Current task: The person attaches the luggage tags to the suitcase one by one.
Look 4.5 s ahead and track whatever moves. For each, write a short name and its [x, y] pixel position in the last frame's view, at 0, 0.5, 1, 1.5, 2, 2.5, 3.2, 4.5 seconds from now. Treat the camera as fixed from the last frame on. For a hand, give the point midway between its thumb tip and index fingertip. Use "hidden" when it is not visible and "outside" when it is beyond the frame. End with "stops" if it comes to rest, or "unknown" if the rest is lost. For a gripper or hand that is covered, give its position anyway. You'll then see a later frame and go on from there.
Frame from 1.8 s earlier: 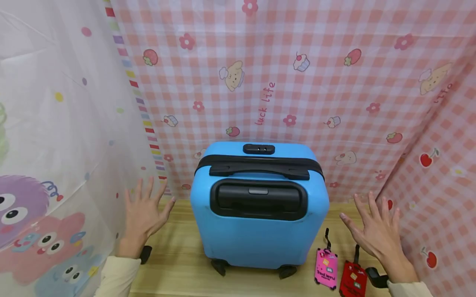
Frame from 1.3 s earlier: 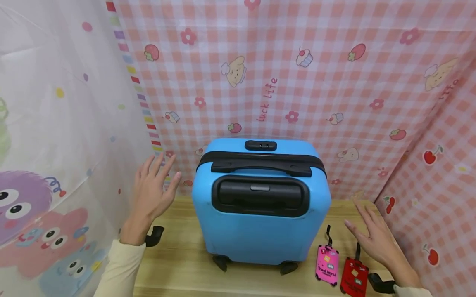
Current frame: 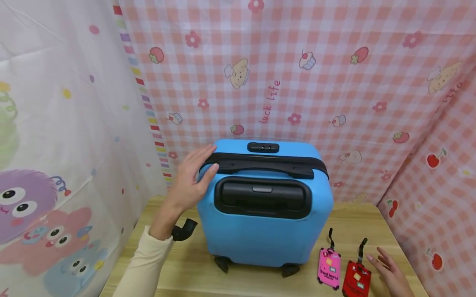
left hand: [217, 157] [226, 163] unknown
right hand: [367, 244] [362, 247] [352, 247] [350, 247] [350, 251] [348, 255] [344, 258] [344, 265]

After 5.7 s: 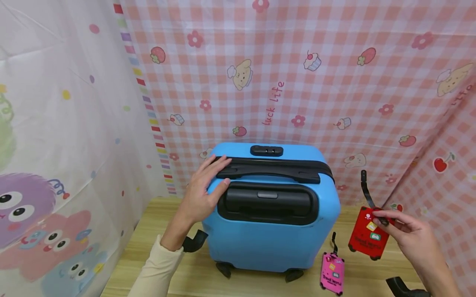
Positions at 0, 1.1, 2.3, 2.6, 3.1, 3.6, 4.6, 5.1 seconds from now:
red luggage tag: [370, 233] [336, 224] [294, 233] [291, 237] [287, 239] [285, 236] [271, 239] [270, 224]
right hand: [366, 213] [331, 204] [288, 211] [286, 217] [284, 218] [282, 215] [268, 215] [265, 204]

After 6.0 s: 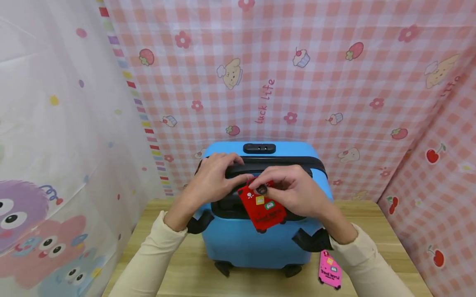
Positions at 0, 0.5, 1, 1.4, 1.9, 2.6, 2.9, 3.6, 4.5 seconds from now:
red luggage tag: [263, 205] [266, 209] [267, 213] [265, 214] [256, 210] [251, 208] [250, 209] [245, 213] [229, 205]
left hand: [245, 170] [246, 170] [246, 168] [248, 168] [244, 159] [240, 149] [242, 151] [238, 153] [240, 155]
right hand: [255, 188] [258, 186] [258, 192] [257, 192] [252, 187] [247, 183] [247, 183] [244, 187] [243, 182]

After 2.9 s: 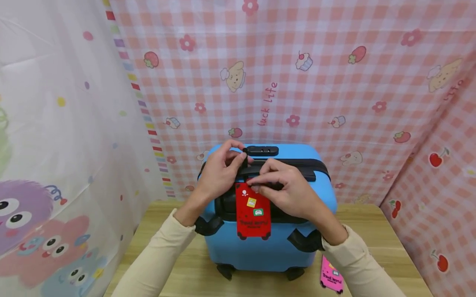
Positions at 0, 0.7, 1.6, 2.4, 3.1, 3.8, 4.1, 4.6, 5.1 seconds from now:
red luggage tag: [253, 210] [247, 215] [231, 207] [247, 204] stops
left hand: [245, 153] [241, 154] [243, 157] [244, 158] [246, 161] [245, 161] [242, 159] [246, 162] [250, 165]
right hand: [250, 185] [247, 188] [246, 184] [250, 161] [249, 162] [247, 162] [246, 163] stops

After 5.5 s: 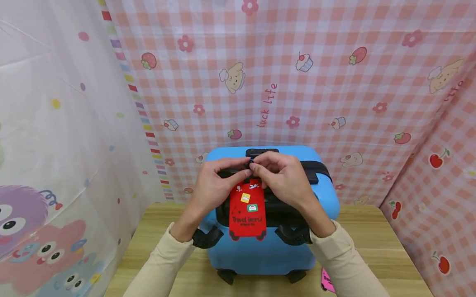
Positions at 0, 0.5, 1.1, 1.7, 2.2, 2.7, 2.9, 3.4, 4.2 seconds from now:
left hand: [249, 165] [250, 167] [251, 172] [251, 172] [250, 171] [249, 174] stops

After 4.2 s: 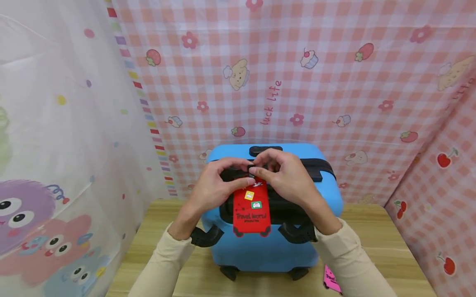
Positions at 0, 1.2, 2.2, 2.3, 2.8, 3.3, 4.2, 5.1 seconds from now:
left hand: [251, 171] [249, 170] [248, 169] [249, 169] [248, 169] [248, 168] [246, 166] [243, 160]
right hand: [251, 168] [252, 171] [252, 171] [252, 171] [251, 171] [251, 171] [250, 167] [274, 165]

